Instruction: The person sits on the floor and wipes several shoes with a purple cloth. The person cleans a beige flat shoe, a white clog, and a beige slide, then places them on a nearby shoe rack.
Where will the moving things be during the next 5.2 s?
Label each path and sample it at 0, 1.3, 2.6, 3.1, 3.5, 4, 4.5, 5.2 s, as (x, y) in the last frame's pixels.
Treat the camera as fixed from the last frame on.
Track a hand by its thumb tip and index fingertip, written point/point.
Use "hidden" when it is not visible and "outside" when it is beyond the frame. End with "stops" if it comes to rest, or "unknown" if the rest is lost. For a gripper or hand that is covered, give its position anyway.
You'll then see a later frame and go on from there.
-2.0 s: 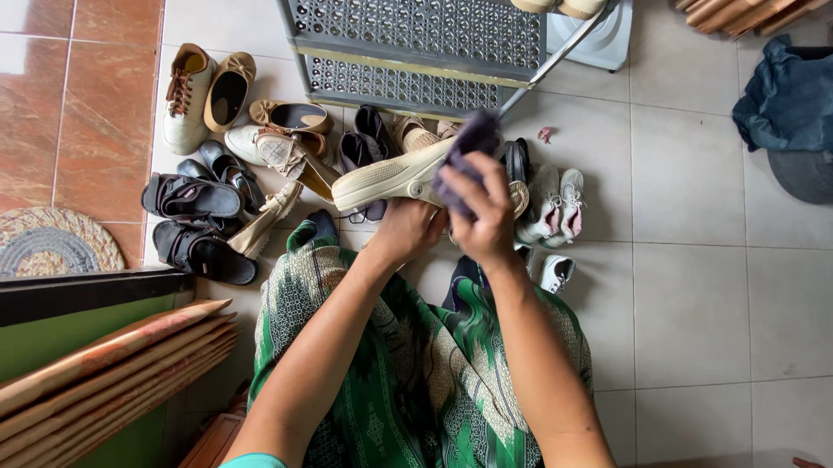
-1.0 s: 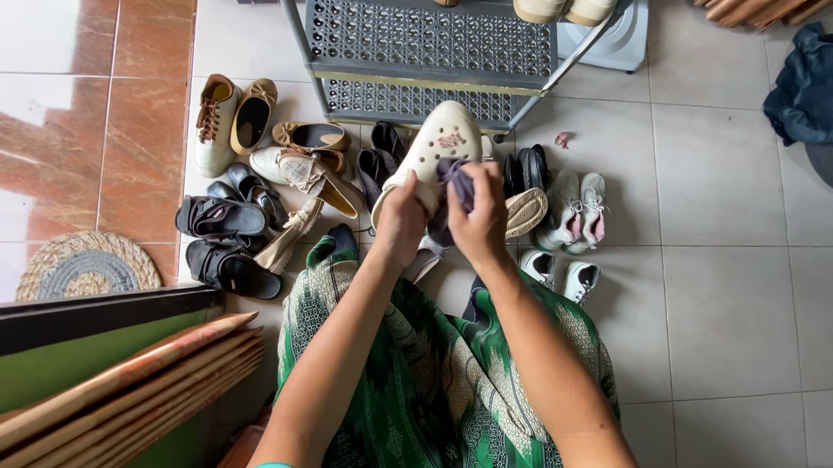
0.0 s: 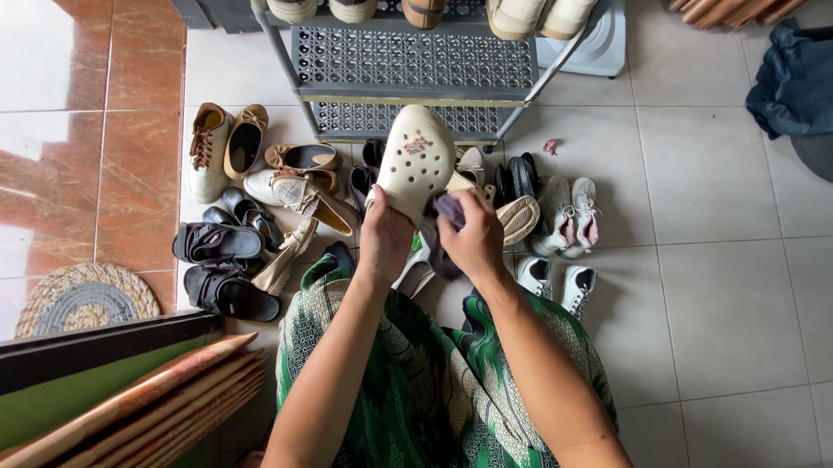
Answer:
purple cloth: (446, 227) (458, 228) (478, 210) (460, 214) (462, 214) (452, 212) (447, 221) (459, 222)
white clog with pink charm: (415, 162) (415, 184) (406, 182) (415, 181) (422, 186) (415, 184) (397, 185) (378, 167)
left hand: (381, 190)/(410, 177) (370, 188)/(404, 171) (432, 212)/(426, 204) (446, 247)/(446, 235) (438, 253)/(449, 219) (380, 191)/(408, 185) (418, 206)/(422, 206) (440, 236)/(438, 219)
right hand: (444, 208)/(452, 196) (459, 208)/(468, 200) (478, 204)/(490, 186) (440, 222)/(461, 198) (453, 219)/(469, 207) (441, 226)/(457, 205) (438, 221)/(447, 204) (441, 225)/(464, 213)

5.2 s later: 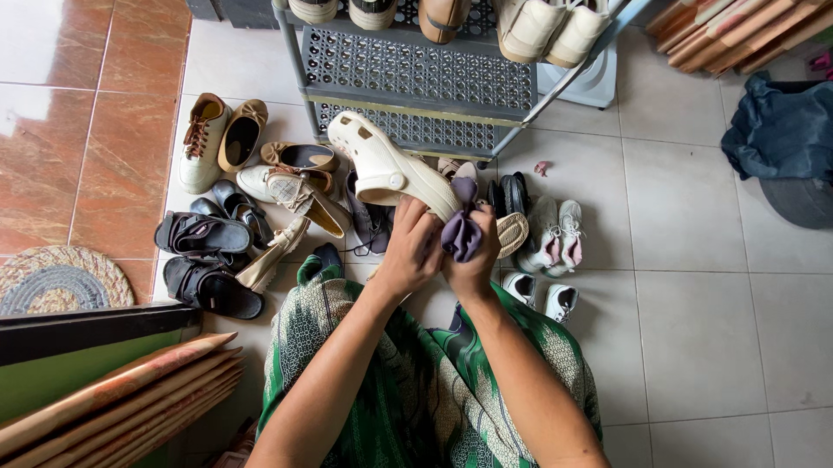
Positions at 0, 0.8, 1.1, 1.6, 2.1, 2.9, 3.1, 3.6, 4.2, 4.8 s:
purple cloth: (462, 226) (506, 220) (507, 218) (506, 219) (474, 228) (498, 211) (487, 218) (441, 224) (452, 275) (443, 294)
white clog with pink charm: (388, 166) (405, 182) (406, 184) (412, 189) (404, 186) (409, 173) (404, 179) (379, 168) (372, 182) (382, 176)
left hand: (443, 238)/(443, 222) (443, 257)/(462, 248) (446, 255)/(463, 252) (447, 241)/(458, 247) (455, 290)/(469, 273) (436, 239)/(448, 218) (377, 203)/(410, 191) (409, 210)/(419, 203) (384, 200)/(397, 199) (417, 203)/(416, 208)
right hand: (444, 228)/(467, 218) (481, 210)/(493, 207) (480, 212)/(492, 212) (481, 214)/(495, 213) (475, 207)/(487, 200) (476, 203)/(492, 198) (469, 206)/(488, 205) (440, 221)/(447, 201) (426, 243)/(445, 232) (426, 243)/(434, 251)

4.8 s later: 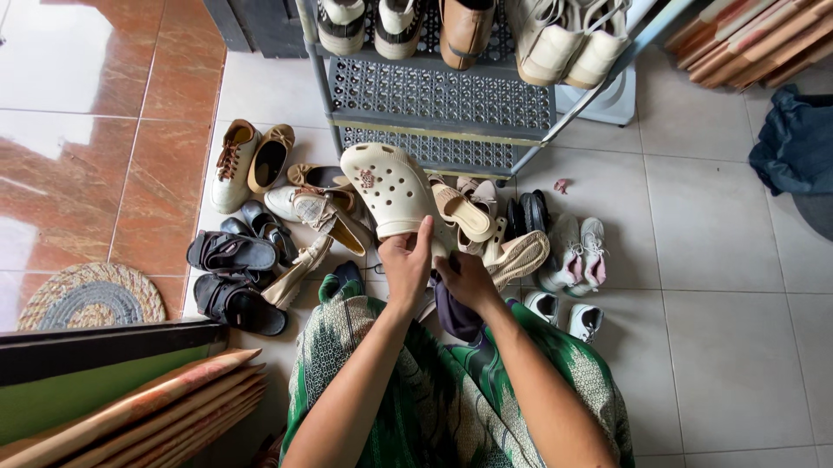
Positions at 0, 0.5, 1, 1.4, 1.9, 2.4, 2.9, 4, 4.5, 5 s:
purple cloth: (454, 309) (448, 309) (454, 282) (537, 203) (621, 77) (622, 60) (491, 231) (434, 315) (456, 302) (451, 302)
white clog with pink charm: (394, 195) (423, 174) (464, 144) (595, 39) outside outside outside hidden hidden hidden
left hand: (427, 221)/(426, 226) (447, 239)/(443, 223) (433, 237)/(417, 215) (443, 243)/(433, 223) (466, 251)/(460, 237) (466, 248)/(461, 232) (470, 251)/(457, 234) (462, 322)/(454, 308) (463, 331)/(455, 321) (471, 325)/(460, 308)
right hand: (437, 259)/(445, 267) (450, 246)/(446, 263) (479, 231)/(467, 237) (585, 139)/(566, 144) outside/(664, 10) outside (522, 183)/(508, 189) (439, 312)/(441, 305) (468, 282)/(471, 288) (468, 278)/(479, 287)

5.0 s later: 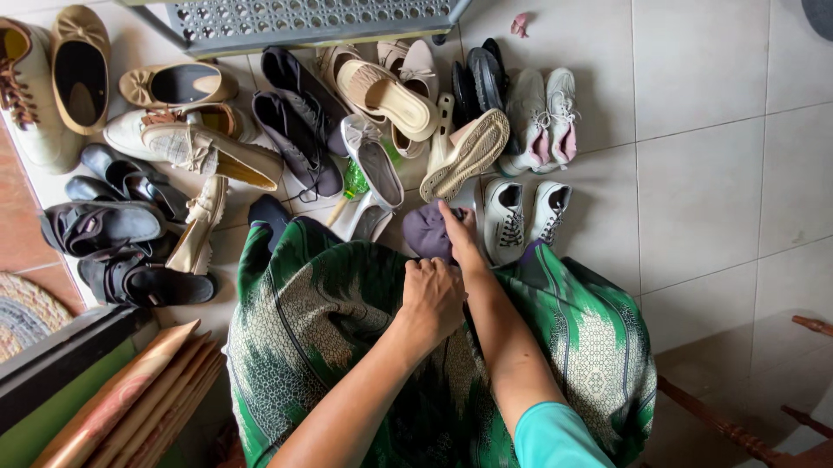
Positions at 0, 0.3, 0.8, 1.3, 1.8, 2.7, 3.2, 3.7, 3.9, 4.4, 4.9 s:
purple cloth: (426, 230) (419, 218) (413, 230) (362, 249) (283, 214) (259, 152) (249, 116) (307, 146) stops
beige slide sandal: (466, 155) (473, 153) (456, 163) (357, 157) (274, 130) (247, 68) (214, 45) stops
beige slide sandal: (387, 97) (387, 97) (387, 97) (387, 97) (387, 97) (387, 97) (387, 97) (387, 97) (391, 109) (402, 113) (303, 65)
left hand: (459, 294)/(443, 271) (457, 292)/(445, 274) (465, 287)/(446, 268) (425, 294)/(402, 265) (255, 131)/(235, 138) (242, 92)/(220, 72) (260, 105)/(231, 77) (322, 140)/(310, 118) (311, 130)/(298, 117) (259, 116)/(228, 96) (279, 114)/(255, 88)
right hand: (441, 200)/(455, 205) (426, 178)/(460, 196) (440, 211)/(434, 203) (403, 199)/(370, 198) (326, 160)/(289, 170) (287, 120)/(286, 128) (273, 110)/(281, 113) (394, 150)/(406, 110) (405, 145)/(408, 103) (408, 140)/(433, 108) (311, 97)/(327, 78)

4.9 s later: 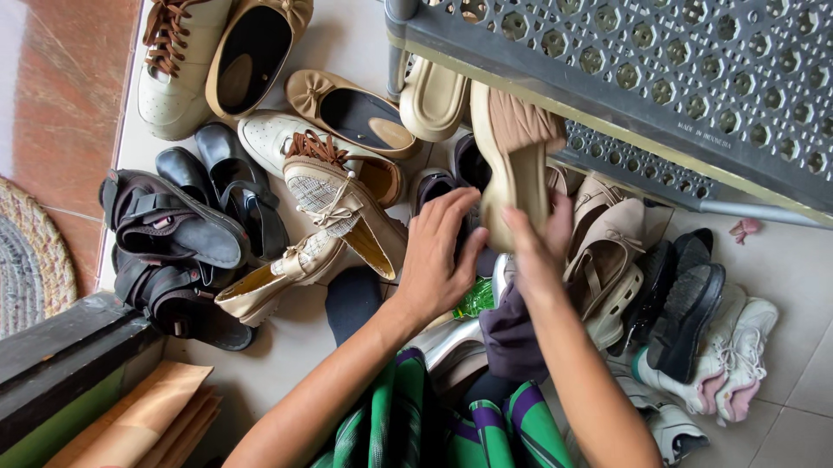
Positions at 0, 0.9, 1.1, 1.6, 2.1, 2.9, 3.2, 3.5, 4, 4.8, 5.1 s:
purple cloth: (510, 335) (510, 335) (510, 335) (510, 335) (533, 331) (585, 361) outside hidden hidden hidden hidden
white clog with colorful charms: (614, 307) (614, 307) (614, 307) (614, 307) (614, 307) (617, 297) (826, 300) outside outside outside outside
beige slide sandal: (515, 159) (448, 73) (449, 80) hidden hidden hidden hidden hidden hidden hidden hidden
left hand: (482, 234)/(475, 193) (431, 145)/(425, 86) (427, 143)/(427, 76) (453, 243)/(458, 219) (481, 292)/(492, 273) (503, 320)/(518, 305) (668, 460)/(685, 442) outside outside outside outside
right hand: (513, 211)/(533, 188) (457, 99)/(473, 83) (467, 124)/(481, 104) (501, 274)/(515, 254) (527, 350)/(533, 334) (595, 330)/(589, 321) (673, 326)/(699, 310) outside outside outside outside

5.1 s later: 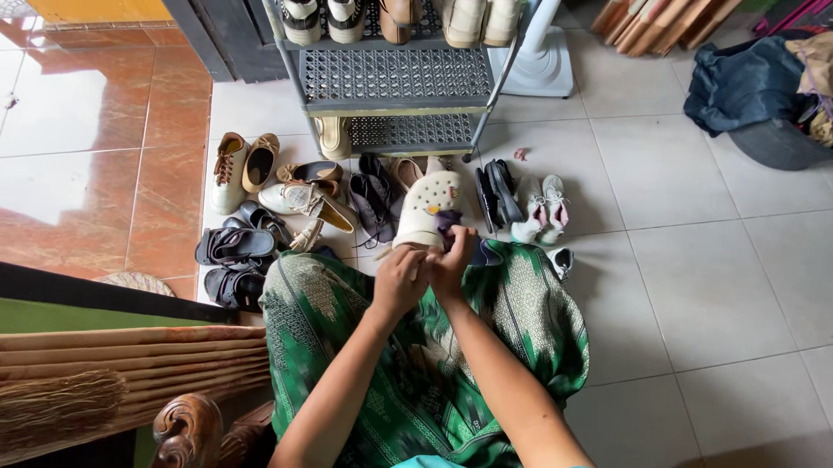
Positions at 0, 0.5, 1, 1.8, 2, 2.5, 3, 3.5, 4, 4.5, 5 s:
purple cloth: (448, 225) (421, 236) (446, 245) (454, 218) (444, 220) (416, 213) (430, 222) (446, 224) (426, 240) (418, 232) (443, 229)
white clog with colorful charms: (427, 212) (411, 202) (411, 218) (402, 234) (396, 233) (402, 231) (388, 238) (398, 236) (405, 231) (405, 230) (392, 229)
left hand: (428, 254)/(422, 249) (369, 224)/(395, 212) (392, 229)/(408, 220) (428, 257)/(427, 253) (427, 254)/(429, 245) (399, 244)/(406, 226) (410, 247)/(415, 234) (408, 248)/(414, 227) (415, 250)/(415, 231) (416, 250)/(421, 237) (416, 249)/(420, 237)
right hand: (436, 243)/(448, 233) (407, 244)/(426, 234) (463, 225)/(475, 215) (445, 229)/(451, 221) (434, 235)/(440, 225) (412, 246)/(414, 230) (427, 248)/(433, 224) (443, 240)/(449, 226) (427, 246)/(430, 233) (429, 246)/(427, 230) (442, 237)/(443, 218)

